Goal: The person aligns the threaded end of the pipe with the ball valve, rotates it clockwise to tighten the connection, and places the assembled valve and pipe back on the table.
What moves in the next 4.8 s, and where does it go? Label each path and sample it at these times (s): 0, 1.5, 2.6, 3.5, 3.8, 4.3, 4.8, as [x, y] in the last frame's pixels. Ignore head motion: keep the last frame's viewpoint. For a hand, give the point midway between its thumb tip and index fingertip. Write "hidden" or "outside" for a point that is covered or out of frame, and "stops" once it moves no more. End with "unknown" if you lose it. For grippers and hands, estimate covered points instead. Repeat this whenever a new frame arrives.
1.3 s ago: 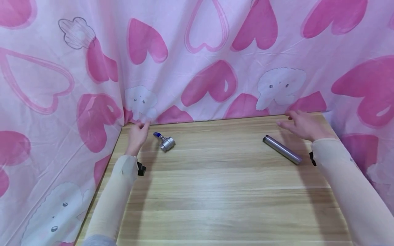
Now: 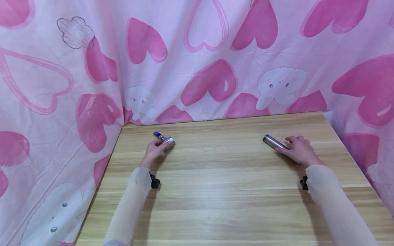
metal ball valve with blue handle: [167, 143] [166, 142] [166, 142] [165, 138] [166, 135] [169, 134] [174, 134]
threaded steel pipe: [281, 148] [279, 146] [278, 145] [278, 139] [277, 138] [273, 137] [265, 136]
left hand: [167, 142] [170, 142] [170, 143] [169, 136] [170, 135] [174, 134] [180, 133]
right hand: [283, 144] [286, 151] [287, 151] [284, 145] [283, 144] [279, 142] [272, 140]

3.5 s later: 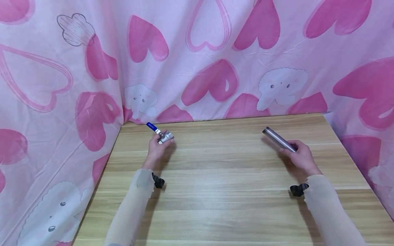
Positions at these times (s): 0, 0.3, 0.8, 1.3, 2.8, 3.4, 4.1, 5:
metal ball valve with blue handle: [165, 137] [166, 135] [170, 134] [175, 134] [192, 137] [195, 138] [198, 139] [198, 139]
threaded steel pipe: [280, 140] [278, 139] [274, 138] [266, 137] [238, 140] [232, 141] [230, 141] [229, 141]
left hand: [169, 136] [170, 134] [174, 133] [181, 132] [199, 138] [201, 139] [204, 139] [205, 139]
right hand: [285, 146] [284, 145] [279, 143] [273, 141] [244, 143] [239, 143] stops

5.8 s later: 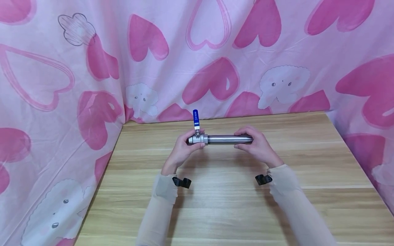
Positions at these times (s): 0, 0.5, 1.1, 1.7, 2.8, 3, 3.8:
left hand: [205, 137] [202, 136] stops
right hand: [236, 141] [235, 138] [239, 133] [242, 133] [243, 133] [243, 133] [241, 136]

